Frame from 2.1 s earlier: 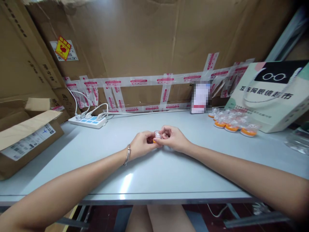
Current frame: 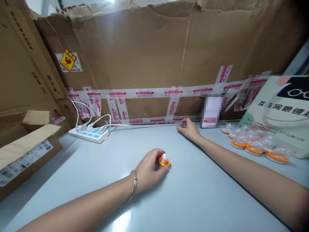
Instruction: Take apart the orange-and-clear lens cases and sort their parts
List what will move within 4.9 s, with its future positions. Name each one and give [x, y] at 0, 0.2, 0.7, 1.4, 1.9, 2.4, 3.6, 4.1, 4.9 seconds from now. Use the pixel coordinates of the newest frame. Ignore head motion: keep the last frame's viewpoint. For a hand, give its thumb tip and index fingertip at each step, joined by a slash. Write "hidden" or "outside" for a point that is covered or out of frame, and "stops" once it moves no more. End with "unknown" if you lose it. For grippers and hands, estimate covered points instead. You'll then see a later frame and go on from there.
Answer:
white lens holder stem: [165, 159] [164, 160] [163, 153] [168, 160] [167, 160] [170, 152] [171, 160] [170, 161] [170, 157]
white lens basket cover: [165, 157] [164, 158] [163, 151] [168, 159] [167, 157] [171, 148] [171, 157] [170, 157] [170, 154]
left hand: [167, 168]/[166, 156] [167, 169]/[165, 156] [169, 162]/[167, 156] [175, 175]/[170, 165] [172, 171]/[171, 167] [168, 165]/[167, 157] unknown
right hand: [178, 127]/[181, 122] [178, 127]/[182, 122] [174, 136]/[173, 134] [166, 165]/[168, 165] [169, 162]/[165, 163] [170, 153]/[166, 148] [171, 162]/[169, 156] [170, 161]/[167, 157] [171, 157]/[169, 148]

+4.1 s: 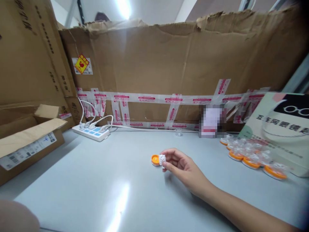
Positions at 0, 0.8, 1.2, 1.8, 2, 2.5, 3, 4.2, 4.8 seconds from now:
white lens holder stem: [163, 161] [163, 158] [160, 151] [160, 158] [161, 160] [162, 164] [163, 167] [153, 155] [147, 146]
white lens basket cover: [163, 158] [163, 155] [161, 148] [161, 157] [161, 159] [162, 164] [164, 166] [168, 151] [163, 143]
white lens basket cover: hidden hidden hidden hidden hidden hidden hidden [153, 155] [147, 145]
right hand: [162, 161]/[160, 158] [164, 157]/[163, 150] [163, 154]/[162, 148] [163, 162]/[159, 157] [163, 162]/[158, 157] [162, 163]/[157, 160] [161, 165]/[159, 164] [168, 149]/[168, 148] [162, 142]/[161, 143]

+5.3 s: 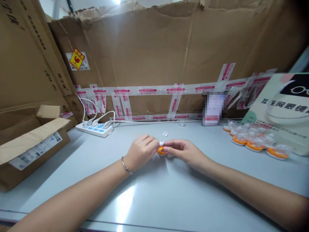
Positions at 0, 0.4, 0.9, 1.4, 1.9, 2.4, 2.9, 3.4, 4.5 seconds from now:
white lens holder stem: [161, 144] [167, 148] [168, 152] [170, 153] [170, 155] [169, 155] [167, 153] [170, 155] [167, 147]
white lens basket cover: [161, 143] [168, 146] [168, 152] [170, 152] [170, 154] [169, 155] [168, 152] [170, 155] [168, 148]
left hand: [159, 145]/[158, 148] [163, 150]/[164, 152] [165, 152]/[170, 149] [163, 154]/[170, 152] [165, 155]/[168, 154] [165, 156]/[167, 154] [167, 154]/[168, 153] [166, 156]/[168, 156] [167, 151]/[168, 147]
right hand: [164, 149]/[160, 148] [167, 152]/[161, 146] [169, 150]/[162, 149] [171, 154]/[163, 155] [170, 155]/[164, 155] [168, 151]/[164, 152] [169, 150]/[165, 152] [170, 155]/[162, 153] [169, 149]/[168, 151]

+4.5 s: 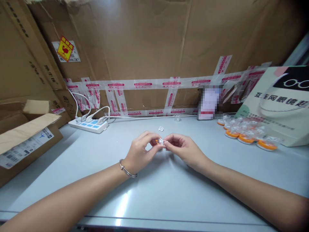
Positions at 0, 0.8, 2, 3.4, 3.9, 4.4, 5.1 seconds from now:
orange round lid: [157, 142] [157, 142] [157, 142] [165, 137] [137, 126] [140, 132] [141, 131]
white round base disc: hidden [156, 149] [156, 149] [162, 155] stops
white lens holder stem: [161, 141] [152, 132] [185, 126] stops
white lens basket cover: [162, 142] [162, 131] stops
left hand: [161, 144]/[162, 140] [152, 135]/[154, 133] [151, 138]/[155, 136] [164, 154]/[163, 137] [138, 129]/[137, 128] [141, 134]/[140, 134] [159, 154]/[161, 154]
right hand: [163, 143]/[162, 145] [163, 129]/[161, 130] [184, 123]/[194, 127] [167, 145]/[162, 138] [166, 135]/[163, 131] [168, 145]/[164, 141] [165, 159]/[159, 152]

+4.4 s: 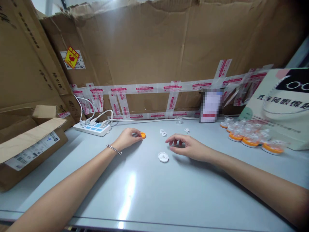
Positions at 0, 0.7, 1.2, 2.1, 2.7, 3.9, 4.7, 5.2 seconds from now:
tiny white gear: hidden hidden hidden hidden [137, 138] hidden hidden [123, 145]
left hand: [144, 137]/[142, 137] [161, 157]/[164, 157] [162, 159]/[163, 157] [159, 156]/[158, 159] [135, 140]/[137, 142] [144, 139]/[143, 133] [165, 159]/[167, 160] [166, 159]/[165, 160]
right hand: [170, 148]/[166, 144] [167, 162]/[161, 155] [165, 164]/[164, 157] [165, 163]/[165, 158] [166, 163]/[165, 158] [166, 163]/[163, 156] [165, 164]/[166, 158] [165, 162]/[168, 159]

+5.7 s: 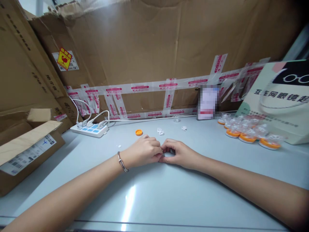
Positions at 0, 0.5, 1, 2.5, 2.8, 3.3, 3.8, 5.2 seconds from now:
tiny white gear: hidden [160, 146] [115, 146] stops
left hand: [161, 155]/[160, 157] [159, 147]/[160, 148] [114, 145]/[114, 147] [158, 152]/[155, 153] [157, 150]/[156, 153] [156, 150]/[155, 153] [156, 150]/[154, 154] [105, 138]/[107, 141]
right hand: [160, 160]/[162, 156] [160, 158]/[159, 154] [160, 159]/[158, 153] [160, 158]/[161, 157] [160, 157]/[159, 156] [160, 157]/[157, 155] [160, 157]/[158, 155] [160, 157]/[156, 152]

